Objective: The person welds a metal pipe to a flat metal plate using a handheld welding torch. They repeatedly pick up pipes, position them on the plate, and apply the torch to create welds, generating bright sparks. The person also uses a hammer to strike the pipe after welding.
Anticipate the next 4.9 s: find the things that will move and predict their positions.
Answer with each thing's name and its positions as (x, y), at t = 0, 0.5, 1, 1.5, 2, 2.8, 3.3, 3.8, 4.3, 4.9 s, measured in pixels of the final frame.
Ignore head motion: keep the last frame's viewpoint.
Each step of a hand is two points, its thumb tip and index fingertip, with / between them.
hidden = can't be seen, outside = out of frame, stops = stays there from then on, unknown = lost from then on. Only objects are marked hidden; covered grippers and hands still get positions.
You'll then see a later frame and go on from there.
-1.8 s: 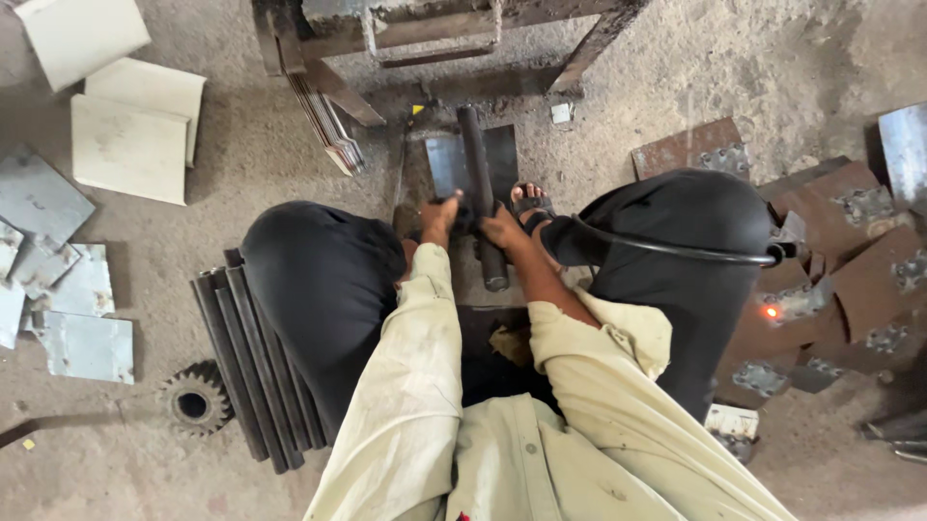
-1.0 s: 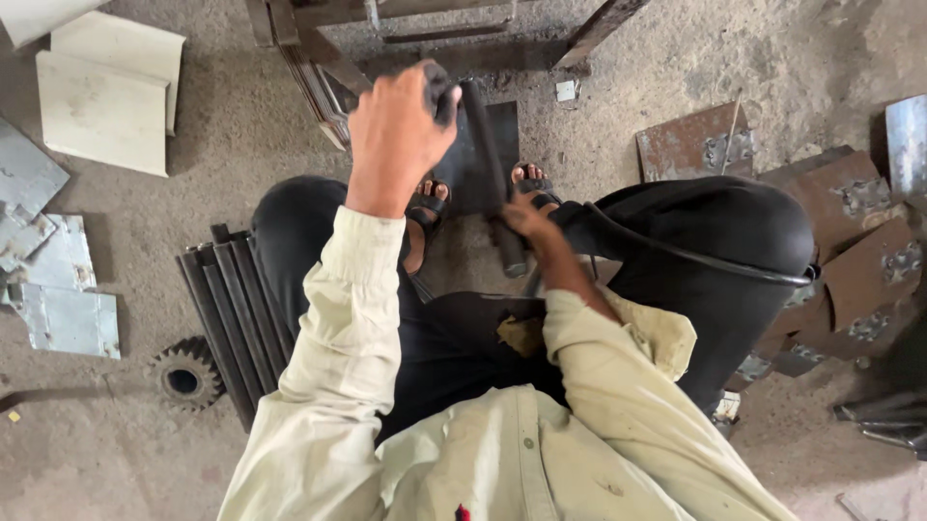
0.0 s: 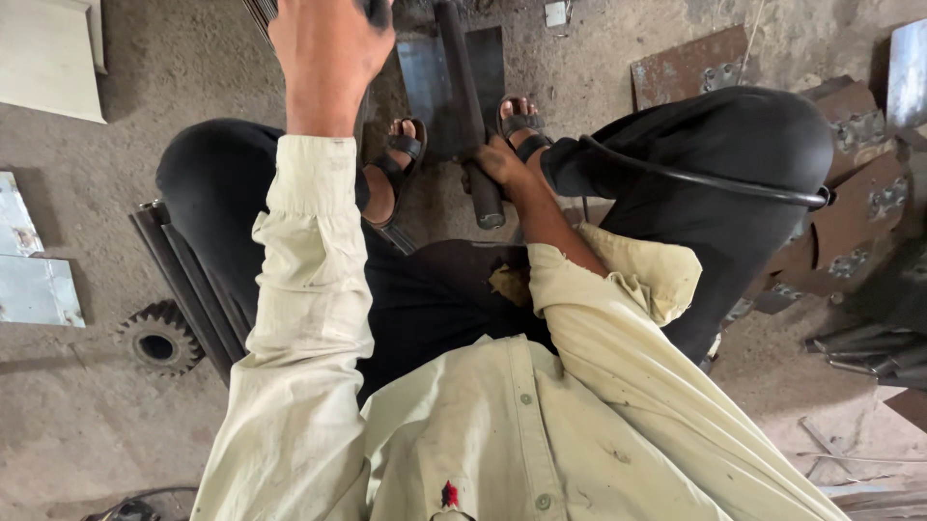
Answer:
steel pipe with attached flat plate: (466, 104) (476, 114) (474, 103) (464, 117) (466, 113) (464, 117) (459, 120) stops
left hand: outside outside (394, 22)/(365, 9) (400, 24)/(370, 11) (408, 20)/(376, 16) (414, 26)/(383, 15) (409, 23)/(372, 0) (393, 33)/(359, 13) (387, 36)/(349, 10) (389, 40)/(356, 20)

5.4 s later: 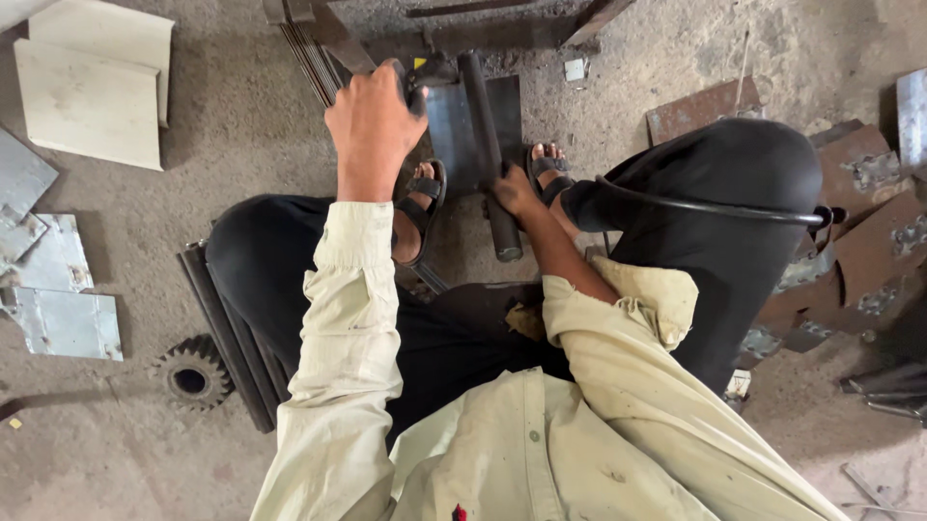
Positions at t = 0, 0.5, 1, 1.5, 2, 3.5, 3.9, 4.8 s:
steel pipe with attached flat plate: (485, 148) (481, 146) (486, 160) (470, 133) (468, 132) (511, 164) (561, 171) outside
left hand: (423, 94)/(396, 83) (431, 97)/(400, 84) (436, 118)/(407, 100) (439, 59)/(412, 50) (437, 62)/(412, 51) (541, 183)/(527, 181) (562, 229)/(539, 191) outside
right hand: (484, 183)/(483, 173) (478, 194)/(489, 172) (484, 196)/(485, 194) (474, 168)/(478, 170) (475, 171)/(475, 173) (574, 147)/(572, 125) (562, 152)/(549, 156) outside

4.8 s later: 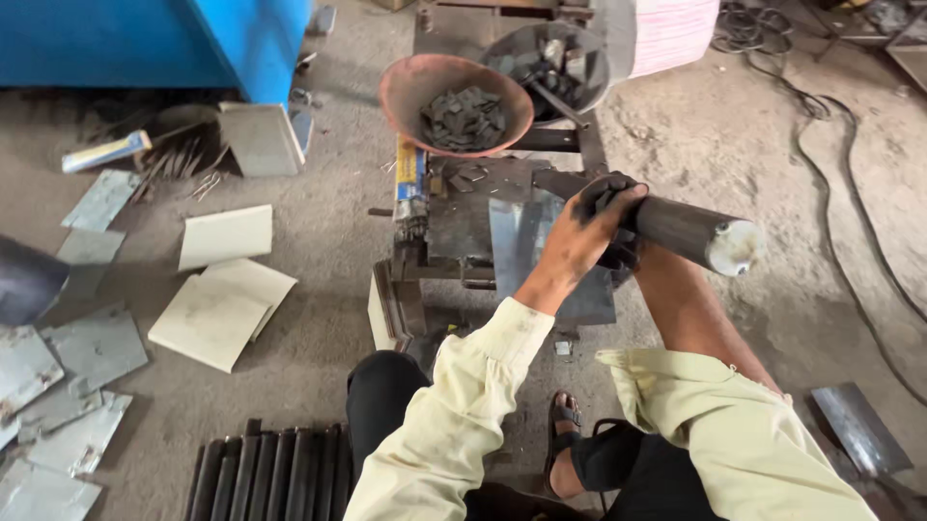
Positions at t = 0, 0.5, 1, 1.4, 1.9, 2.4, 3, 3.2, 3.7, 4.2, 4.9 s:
steel pipe with attached flat plate: (616, 224) (607, 207) (608, 203) (543, 206) stops
welding electrode holder with cable: (751, 432) (751, 432) (751, 432) (751, 432) (751, 432) (751, 432) (751, 432) (751, 432) (751, 432) (751, 432) (776, 389)
small flat metal piece: hidden hidden hidden hidden (436, 241) (444, 262) (457, 254) (459, 254) (455, 248) (486, 233) (528, 231)
left hand: (636, 190)/(639, 195) (490, 162)/(466, 156) (454, 170)/(446, 150) (427, 180)/(417, 169) (465, 243)/(457, 246) (481, 282)/(473, 280) (476, 277)/(470, 274) (476, 274)/(469, 272) (446, 260)/(448, 263) (480, 252)/(482, 247) (538, 246)/(536, 242)
right hand: (613, 189)/(586, 205) (616, 181)/(589, 196) (625, 217)/(604, 218) (612, 265)/(609, 258) (588, 282)/(601, 275) (586, 299)/(593, 295) (580, 294)/(580, 292) (581, 293)/(577, 294) (602, 298)/(601, 283) (781, 452)/(756, 469) (783, 373)/(781, 375)

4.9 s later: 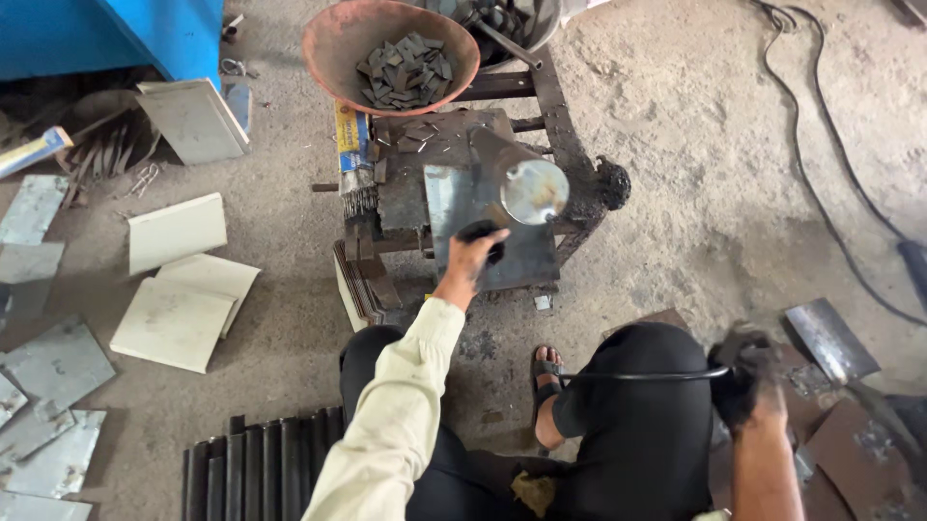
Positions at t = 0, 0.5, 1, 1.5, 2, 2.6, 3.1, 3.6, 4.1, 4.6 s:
welding electrode holder with cable: (742, 365) (684, 270) (628, 248) (616, 258) (619, 254) (631, 254) (623, 258) (620, 259) (608, 259) (602, 263)
small flat metal piece: (492, 217) (494, 169) (487, 166) (482, 168) (482, 166) (477, 170) (468, 168) (460, 166) (453, 164) (451, 162)
left hand: (504, 233)/(502, 228) (488, 183)/(480, 184) (485, 183)/(474, 178) (491, 176)/(473, 176) (488, 167)/(472, 176) (480, 167)/(468, 176) (463, 179)/(461, 177) (454, 175)/(446, 174) (456, 175)/(440, 176) (449, 169)/(431, 175)
right hand: (748, 349)/(746, 352) (683, 262)/(683, 254) (612, 244)/(625, 231) (587, 258)/(620, 246) (571, 260)/(620, 247) (583, 257)/(630, 247) (573, 257)/(645, 258) (574, 260)/(625, 242) (570, 257)/(622, 243) (574, 259)/(613, 247)

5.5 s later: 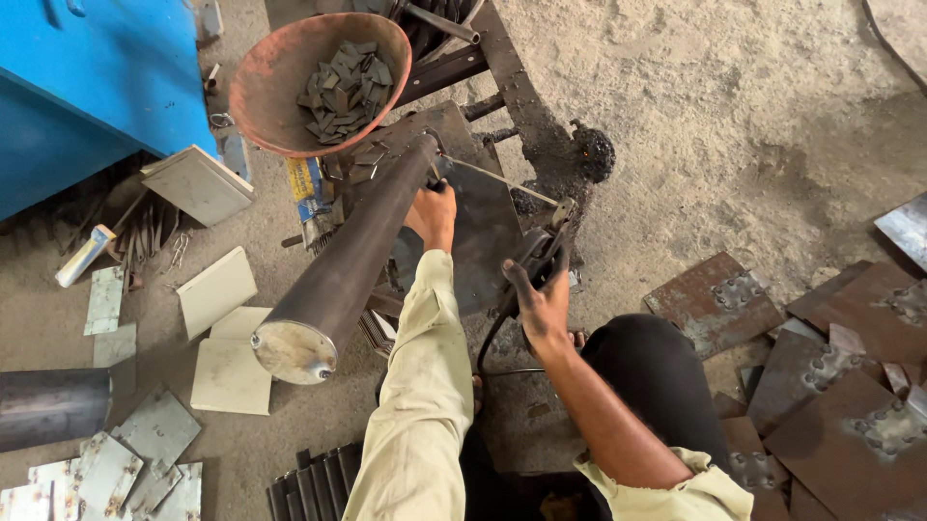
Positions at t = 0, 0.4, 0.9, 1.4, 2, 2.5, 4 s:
welding electrode holder with cable: (539, 258) (541, 256) (536, 249) (532, 248) (563, 248) (564, 251) (551, 269)
left hand: (444, 178)/(428, 182) (445, 179)/(426, 181) (438, 181)/(423, 179) (437, 184)/(427, 184) (433, 177)/(423, 178) (437, 182)/(424, 188) (417, 317)/(397, 318)
right hand: (507, 266)/(542, 238) (509, 265)/(544, 237) (513, 264)/(550, 239) (514, 265)/(543, 251) (534, 255)/(548, 242) (540, 260)/(552, 250) (514, 288)/(548, 252)

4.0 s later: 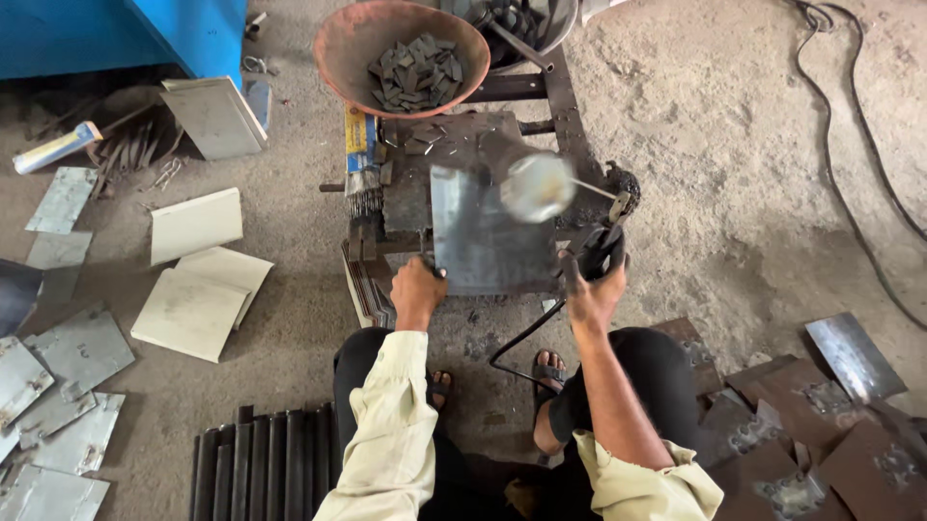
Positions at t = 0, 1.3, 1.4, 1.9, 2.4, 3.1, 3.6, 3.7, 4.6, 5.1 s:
welding electrode holder with cable: (600, 246) (580, 234) (577, 234) (572, 234) (576, 232) (591, 236) (578, 241) (576, 238) (562, 240) (571, 233)
right hand: (561, 256)/(599, 232) (537, 255)/(579, 229) (535, 256)/(581, 227) (533, 253)/(579, 221) (547, 250)/(576, 221) (553, 255)/(591, 225) (542, 260)/(577, 231) (540, 259)/(578, 228) (528, 263)/(567, 226) (538, 252)/(574, 221)

